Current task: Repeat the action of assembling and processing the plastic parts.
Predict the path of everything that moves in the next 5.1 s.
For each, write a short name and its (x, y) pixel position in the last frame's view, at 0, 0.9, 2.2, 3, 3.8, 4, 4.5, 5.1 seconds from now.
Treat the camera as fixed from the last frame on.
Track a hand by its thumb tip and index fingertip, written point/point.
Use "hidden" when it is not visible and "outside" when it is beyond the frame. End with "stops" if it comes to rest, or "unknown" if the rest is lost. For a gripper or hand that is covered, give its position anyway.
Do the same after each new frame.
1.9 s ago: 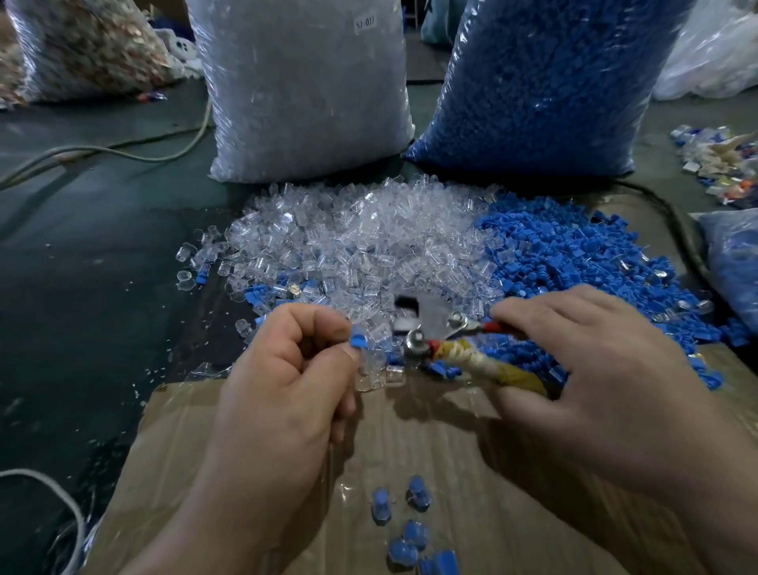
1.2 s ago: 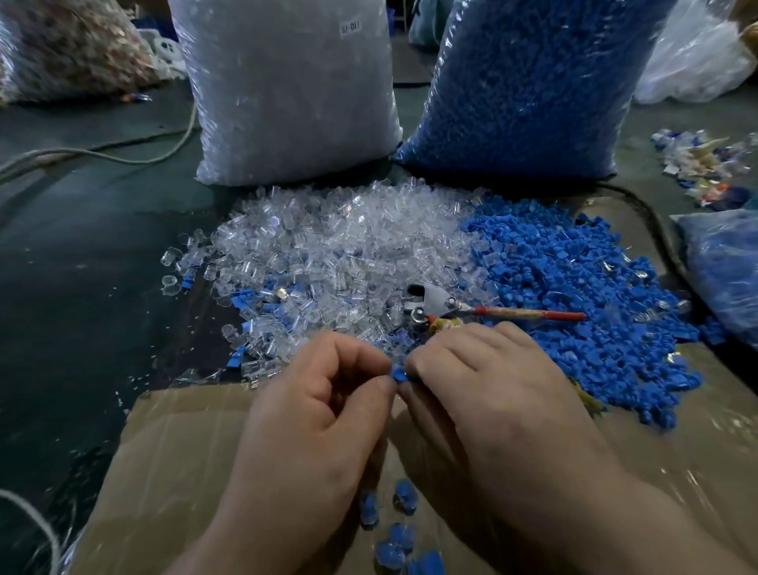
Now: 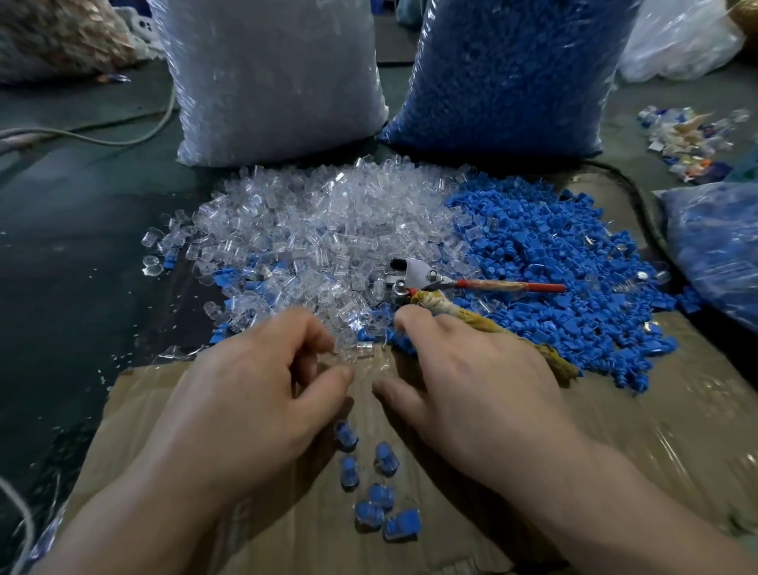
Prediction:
pliers with red and yellow taped handles: (456, 299) (456, 299) (456, 299) (442, 268) (418, 332) (420, 338) (437, 303) (444, 295)
blue and clear plastic part: hidden hidden (357, 339) (340, 323) (331, 318) (334, 322) (332, 328) (372, 353)
left hand: (355, 376)/(336, 357) (345, 352)/(349, 318) (379, 364)/(370, 340) (344, 343)/(336, 321) (331, 336)/(331, 310) (335, 343)/(339, 316) (327, 341)/(326, 324) (368, 348)/(370, 338)
right hand: (360, 372)/(391, 323) (392, 353)/(403, 358) (376, 370)/(353, 319) (448, 313)/(459, 253) (437, 372)/(413, 299) (441, 378)/(415, 314) (448, 344)/(455, 283) (372, 357)/(391, 363)

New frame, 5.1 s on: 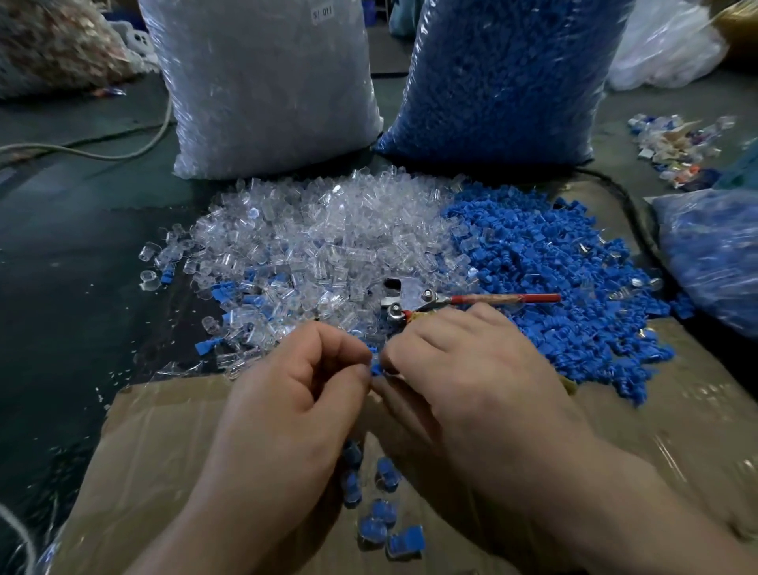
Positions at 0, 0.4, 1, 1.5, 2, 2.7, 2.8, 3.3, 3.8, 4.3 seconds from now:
blue and clear plastic part: (375, 366) (373, 360) (373, 402) (372, 444) stops
blue and clear plastic part: hidden hidden (403, 355) (374, 379) (373, 372) (372, 387) (371, 388) (381, 386) (378, 382) (387, 365)
left hand: (371, 361)/(373, 351) (363, 349)/(358, 381) (371, 420)/(355, 418) (374, 386)/(374, 329) (370, 382)/(377, 342) (358, 392)/(377, 346) (363, 390)/(382, 351) (383, 385)/(389, 361) (367, 369)/(372, 372) (373, 373)/(391, 353)
right hand: (376, 371)/(394, 375) (373, 364)/(397, 386) (389, 395)/(407, 365) (367, 370)/(392, 365) (371, 375)/(383, 372) (358, 393)/(370, 370) (360, 391)/(374, 376) (383, 388)/(394, 390) (377, 382)/(386, 382) (394, 352)/(398, 345)

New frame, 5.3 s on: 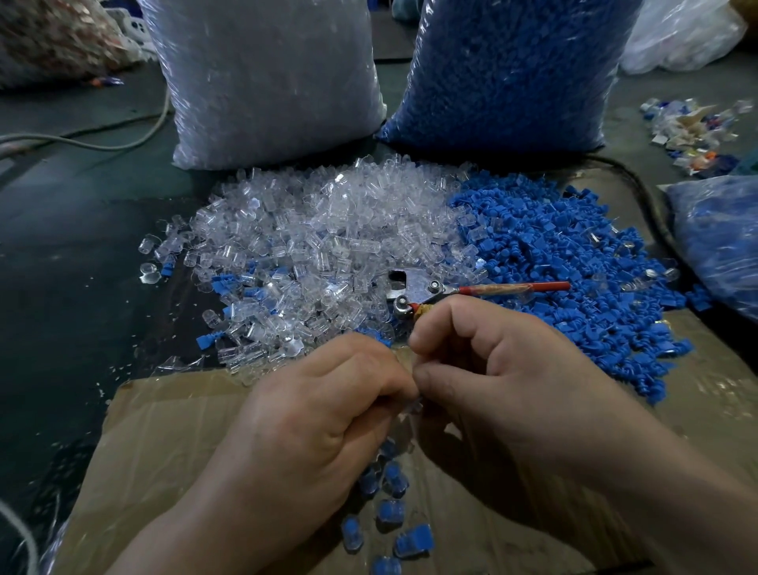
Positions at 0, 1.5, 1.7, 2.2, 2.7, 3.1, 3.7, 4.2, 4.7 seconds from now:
pliers with red and yellow taped handles: (456, 293) (450, 300) (460, 266) (417, 331) (424, 338) (438, 315) (453, 297) stops
blue and clear plastic part: hidden (369, 346) (357, 337) (329, 320) (334, 324) (368, 353) (383, 345) (405, 378) (382, 416)
left hand: (395, 392)/(413, 383) (359, 355)/(364, 341) (352, 347)/(347, 331) (333, 328)/(323, 314) (340, 341)/(335, 321) (362, 365)/(362, 357) (385, 333)/(375, 349) (400, 371)/(404, 366) (371, 429)/(361, 409)
right hand: (393, 380)/(387, 393) (446, 327)/(463, 270) (453, 295)/(475, 253) (419, 368)/(419, 303) (412, 374)/(419, 324) (426, 338)/(447, 290) (396, 344)/(407, 352) (405, 377)/(425, 420) (427, 390)/(479, 382)

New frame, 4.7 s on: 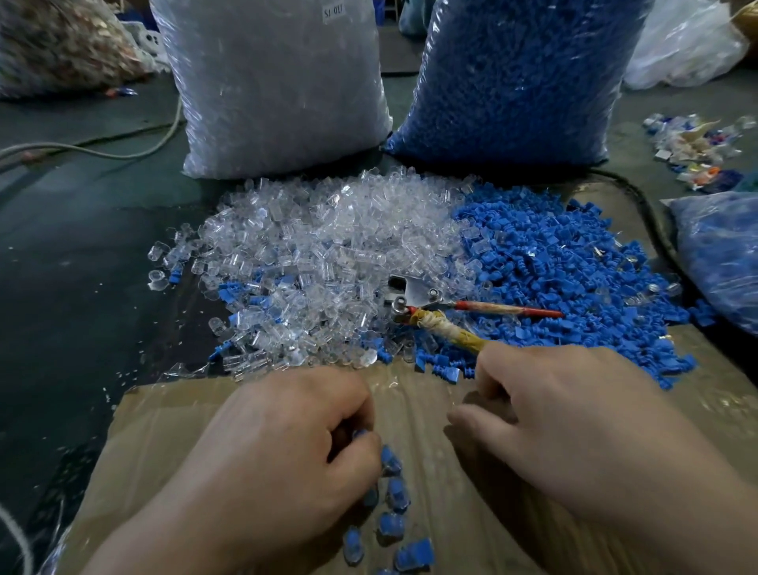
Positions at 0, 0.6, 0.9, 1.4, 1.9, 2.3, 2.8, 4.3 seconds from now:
blue and clear plastic part: (388, 428) (363, 469) stops
blue and clear plastic part: hidden hidden hidden hidden hidden hidden (363, 380) (384, 363)
left hand: (376, 441)/(366, 420) (397, 389)/(379, 303) (384, 385)/(380, 354) (357, 367)/(366, 356) (376, 430)/(363, 404) (390, 457)/(391, 408) (374, 380)/(370, 380) (399, 386)/(396, 356)
right hand: (432, 403)/(483, 396) (392, 380)/(412, 332) (413, 363)/(405, 355) (418, 354)/(414, 352) (411, 357)/(405, 347) (410, 347)/(402, 343) (397, 356)/(386, 340) (396, 364)/(382, 353)

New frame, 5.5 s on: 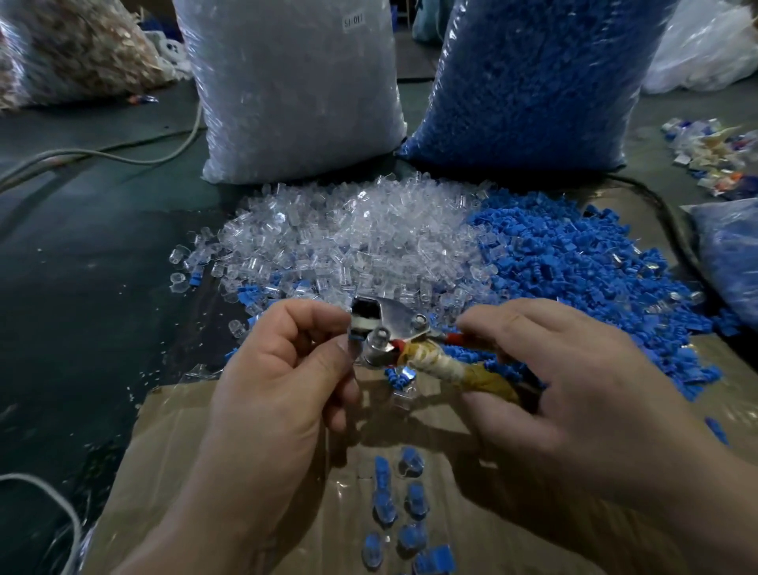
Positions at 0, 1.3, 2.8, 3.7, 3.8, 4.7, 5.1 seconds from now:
pliers with red and yellow taped handles: (441, 353) (476, 319) (483, 321) stops
blue and clear plastic part: (353, 339) (396, 374) hidden (387, 449) stops
small blue plastic plug: hidden hidden hidden (426, 366) (426, 368) (429, 381) (416, 364)
small clear plastic cap: hidden hidden hidden (385, 355) (380, 358) (399, 363) (403, 364)
left hand: (352, 343)/(353, 327) (388, 375)/(398, 360) (393, 427)/(377, 417) (392, 370)/(380, 356) (381, 369)/(375, 369) (400, 363)/(391, 362) (398, 374)/(394, 360)
right hand: (463, 394)/(451, 320) (471, 350)/(494, 299) (390, 413)/(398, 391) (417, 373)/(414, 365) (410, 392)/(404, 367) (419, 395)/(425, 388) (403, 383)/(417, 376)

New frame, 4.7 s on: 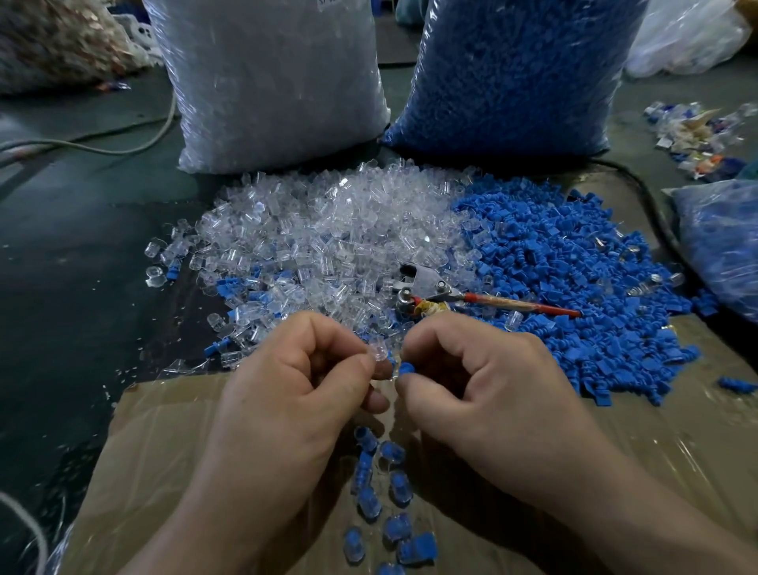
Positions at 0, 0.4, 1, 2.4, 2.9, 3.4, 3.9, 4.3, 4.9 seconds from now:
pliers with red and yellow taped handles: (457, 302) (457, 302) (457, 302) (457, 302) (457, 302) (455, 314) (469, 251) (426, 333) (424, 340)
small blue plastic plug: (406, 370) (393, 352) (396, 357) (382, 357) (380, 364) (357, 341) (345, 333) (330, 321) (336, 314)
small clear plastic cap: (378, 352) (380, 354) (383, 358) (369, 358) (371, 364) (348, 343) (338, 338) (326, 328) (334, 328)
left hand: (378, 352)/(369, 352) (376, 363)/(372, 349) (381, 371)/(382, 358) (391, 386)/(374, 359) (381, 376)/(382, 351) (358, 350)/(353, 329) (352, 350)/(343, 333) (332, 335)/(328, 317) (334, 341)/(334, 320)
right hand: (396, 384)/(403, 377) (381, 373)/(394, 365) (389, 370)/(383, 357) (399, 357)/(392, 353) (392, 371)/(396, 372) (458, 356)/(480, 266) (487, 296)/(499, 242) (456, 373)/(443, 301) (452, 388)/(429, 308)

